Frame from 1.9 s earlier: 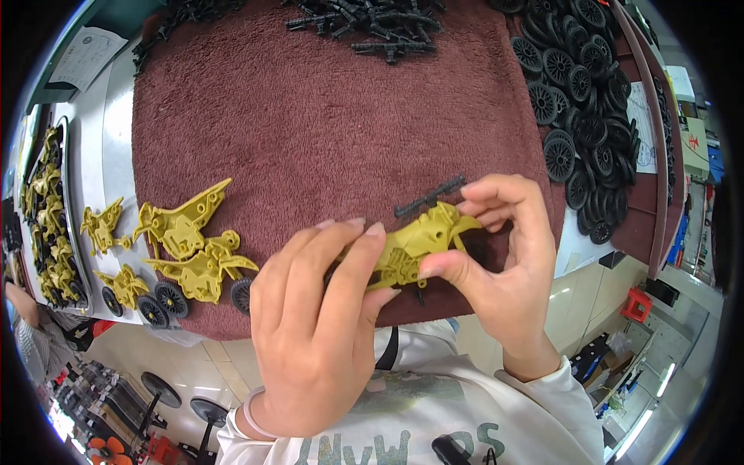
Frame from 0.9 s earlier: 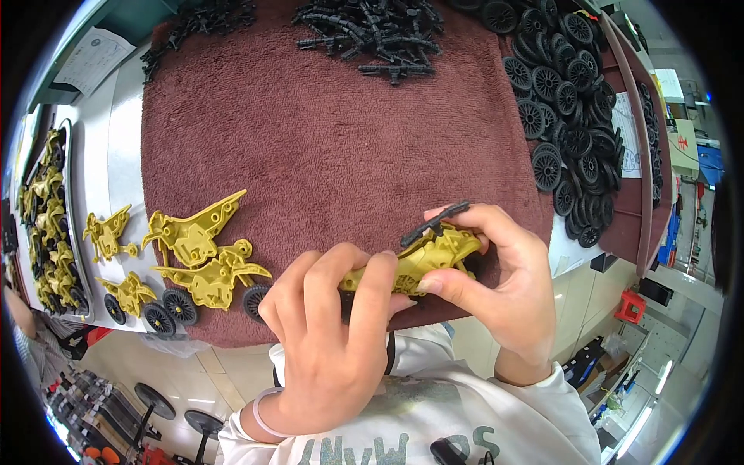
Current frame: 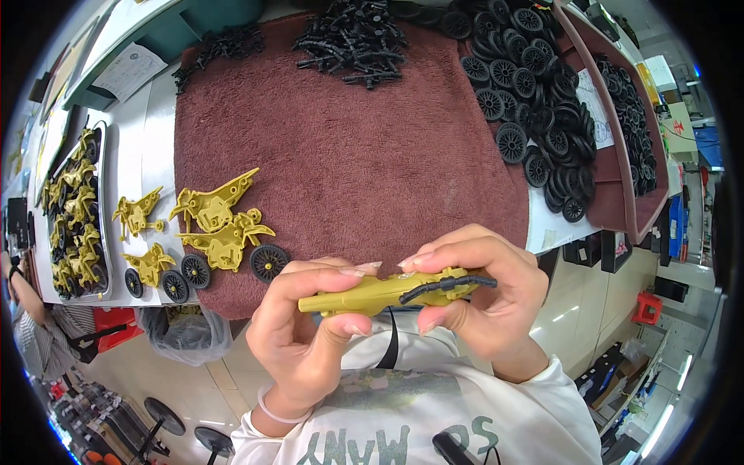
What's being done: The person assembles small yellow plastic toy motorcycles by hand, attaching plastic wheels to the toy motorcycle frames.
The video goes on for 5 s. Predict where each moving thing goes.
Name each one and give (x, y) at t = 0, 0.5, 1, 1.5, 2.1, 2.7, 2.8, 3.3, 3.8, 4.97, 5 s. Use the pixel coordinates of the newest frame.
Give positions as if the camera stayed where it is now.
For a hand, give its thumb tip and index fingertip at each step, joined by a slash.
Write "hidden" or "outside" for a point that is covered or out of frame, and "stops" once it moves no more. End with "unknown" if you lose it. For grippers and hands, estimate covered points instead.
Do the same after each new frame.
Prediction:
yellow toy motorcycle: (393, 294) (403, 295) (428, 290) (429, 315) (432, 315) (429, 327) (429, 336) (443, 365) (434, 334) (351, 330) (344, 329)
left hand: (376, 317)/(342, 273) (403, 313)/(365, 253) (390, 323)/(364, 289) (386, 332)/(366, 307) (386, 332)/(367, 307) (388, 345)/(372, 318) (385, 357)/(372, 328) (380, 369)/(380, 359) (383, 357)/(377, 336) (360, 358)/(323, 304) (352, 362)/(313, 303)
right hand: (407, 321)/(422, 261) (414, 323)/(402, 274) (397, 325)/(396, 268) (385, 332)/(384, 293) (388, 343)/(392, 294) (394, 356)/(384, 308) (396, 358)/(384, 318) (412, 367)/(399, 345) (407, 361)/(395, 322) (377, 344)/(377, 307) (376, 341)/(376, 307)

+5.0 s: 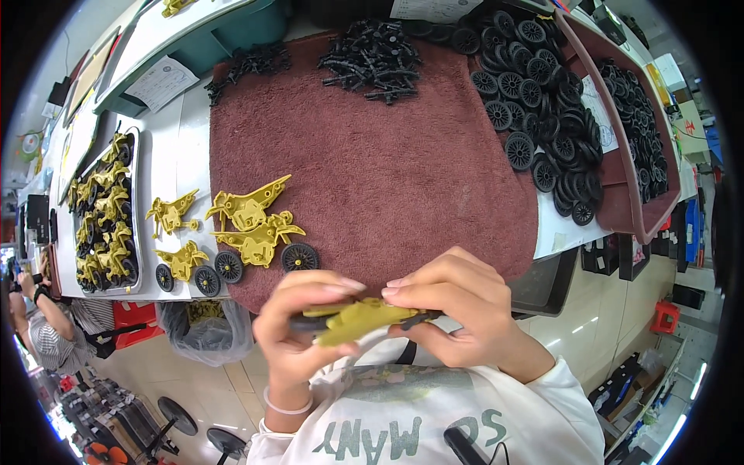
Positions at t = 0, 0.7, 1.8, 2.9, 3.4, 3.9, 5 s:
yellow toy motorcycle: (364, 317) (211, 297) (85, 230) hidden hidden hidden hidden
yellow motorcycle frame with wheels: (257, 244) (257, 244) (257, 244) (342, 218) (412, 204) stops
black plastic handlebar: hidden hidden hidden hidden hidden (352, 103) (506, 136)
left hand: (370, 347)/(336, 292) (203, 322)/(176, 287) (75, 231)/(81, 224) (277, 124)/(286, 114) (268, 75)/(266, 70) (179, 237)/(178, 230) (212, 106)/(195, 117)
right hand: (393, 332)/(393, 297) (335, 353)/(344, 259) (318, 278)/(285, 271) (373, 229)/(371, 201) (362, 95)/(358, 74) (371, 96)/(362, 87) (500, 147)/(486, 130)

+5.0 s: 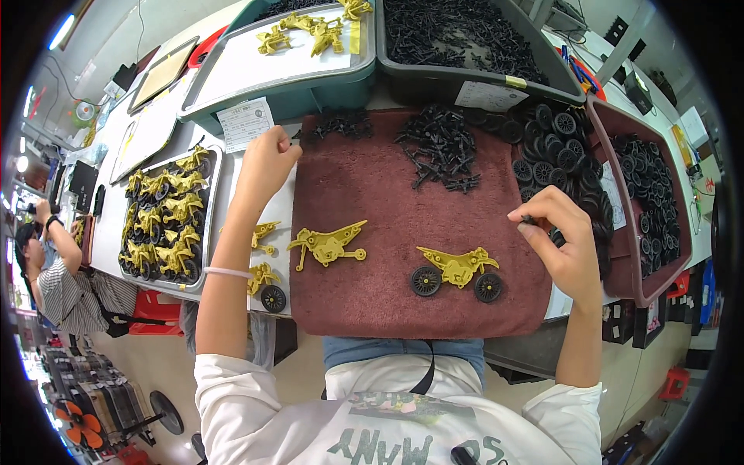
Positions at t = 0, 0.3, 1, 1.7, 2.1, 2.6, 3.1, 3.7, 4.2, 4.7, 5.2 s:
yellow motorcycle frame with wheels: (458, 267) (458, 267) (458, 267) (431, 287) (434, 288) (434, 288) (434, 288) (435, 285) (436, 281) (436, 288) (448, 299)
yellow motorcycle half shell: (328, 244) (328, 244) (328, 244) (328, 244) (328, 244) (328, 244) (328, 244) (328, 244) (328, 244) (328, 244) (292, 237)
black plastic handlebar: (532, 222) (518, 240) (492, 296) (464, 282) (466, 282) (478, 265) (458, 261) (452, 265) (452, 260) (460, 265) (460, 265)
small black kickstand: (295, 138) (303, 174) hidden hidden hidden (435, 310) (434, 309) (435, 305) (435, 303) hidden hidden
left hand: (299, 150)/(282, 155) (308, 169)/(296, 183) (447, 318)/(434, 313) (421, 362)/(412, 355) (423, 322)/(414, 325) (422, 320)/(415, 332) (425, 320)/(417, 334) (427, 319)/(423, 323) (431, 311)/(420, 319) (420, 328)/(429, 314) (428, 322)/(440, 307)
right hand: (527, 230)/(519, 217) (513, 247)/(504, 236) (471, 298)/(475, 292) (462, 282)/(452, 272) (462, 285)/(454, 274) (473, 278)/(475, 259) (464, 276)/(462, 263) (459, 272)/(473, 257) (459, 269)/(478, 250) (454, 257)/(459, 245) (323, 254)/(308, 229)

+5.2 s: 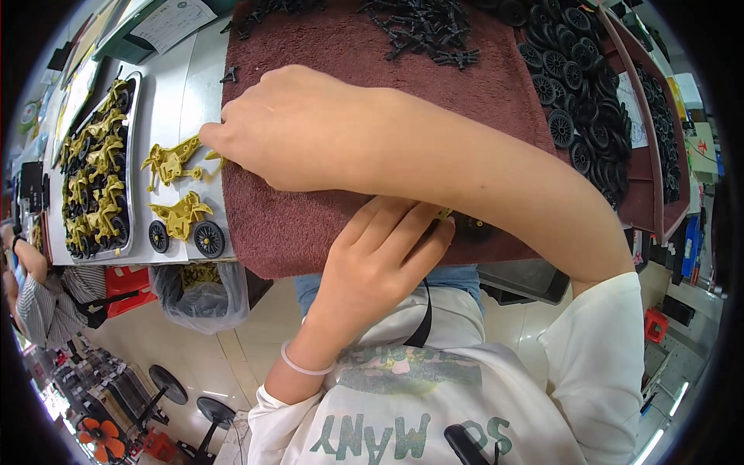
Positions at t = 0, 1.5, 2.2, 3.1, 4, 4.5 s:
yellow motorcycle frame with wheels: (445, 214) (436, 218) (418, 200) (427, 211) (434, 212) (406, 251)
yellow motorcycle half shell: (216, 153) (428, 190) (447, 171) (427, 197) (429, 211) (405, 257)
black plastic handlebar: (459, 167) (459, 167) hidden (457, 158) (456, 173) (460, 237)
left hand: (420, 247)/(436, 226) (403, 219)/(399, 158) (426, 236)/(419, 224) (393, 220)/(406, 172) (405, 234)/(399, 191) (405, 262)/(377, 220)
right hand: (265, 170)/(241, 140) (469, 198)/(473, 166) (478, 182)/(491, 158) (458, 205)/(469, 183) (442, 216)/(471, 140) (440, 262)/(452, 218)

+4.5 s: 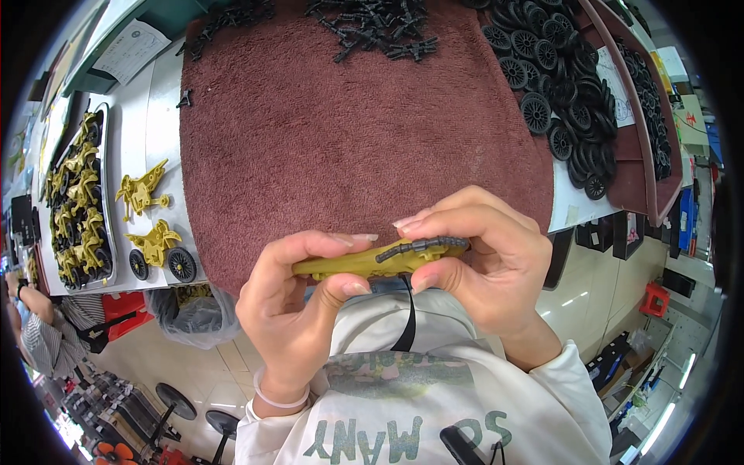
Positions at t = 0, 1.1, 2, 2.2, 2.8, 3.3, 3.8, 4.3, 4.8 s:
yellow motorcycle frame with wheels: (372, 260) (439, 310) (138, 237) (51, 275) (69, 210) (68, 246) (73, 255) hidden hidden
yellow motorcycle half shell: (372, 266) (438, 316) (145, 238) (51, 273) (68, 209) (66, 246) (71, 255) hidden hidden
left hand: (365, 276)/(333, 234) (391, 326)/(368, 306) (129, 262)/(110, 242) (42, 290)/(44, 289) (58, 221)/(58, 229) (56, 195)/(56, 202) (68, 187)/(59, 202) (91, 204)/(75, 209) (93, 219)/(76, 216)
right hand: (403, 273)/(410, 226) (397, 325)/(394, 299) (331, 319)/(304, 191) (334, 253)/(323, 184) (326, 209)/(323, 180) (300, 218)/(288, 211) (315, 229)/(301, 218) (370, 223)/(345, 204) outside

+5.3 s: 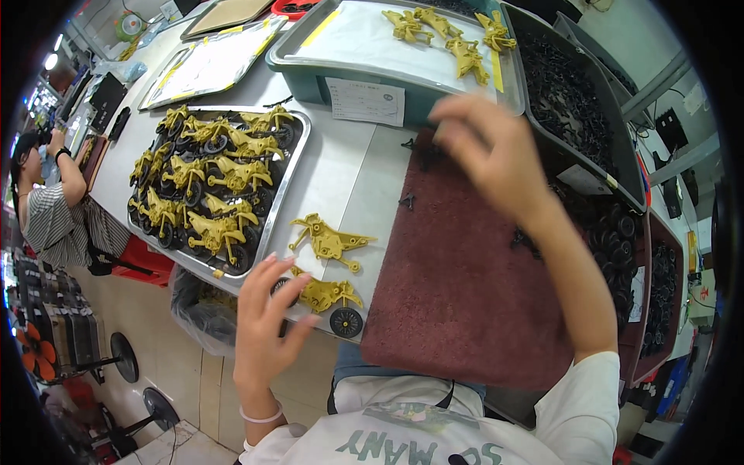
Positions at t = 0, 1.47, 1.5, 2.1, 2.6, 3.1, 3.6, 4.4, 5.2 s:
yellow motorcycle frame with wheels: (324, 294) (324, 294) (324, 294) (324, 294) (324, 294) (324, 294) (465, 318) (459, 317) (466, 318)
black plastic handlebar: hidden hidden hidden (564, 221) (576, 216) (526, 276) (505, 315) (512, 306) (498, 299)
small black kickstand: (408, 201) (408, 201) (408, 201) (411, 192) (410, 192) (457, 293) (452, 346) (447, 336) hidden
left hand: (306, 308)/(300, 272) (434, 235)/(435, 211) (423, 201)/(415, 184) (403, 199)/(400, 182) (398, 194)/(394, 180) (451, 296)/(453, 282) (444, 344)/(434, 348) (440, 339)/(429, 350) (435, 344)/(438, 349)
right hand: (443, 140)/(442, 119) (557, 228)/(554, 221) (561, 229)/(557, 223) (564, 226)/(567, 221) (578, 218)/(582, 215) (528, 279)/(521, 262) (506, 320)/(500, 307) (513, 316)/(514, 301) (500, 311)/(504, 304)

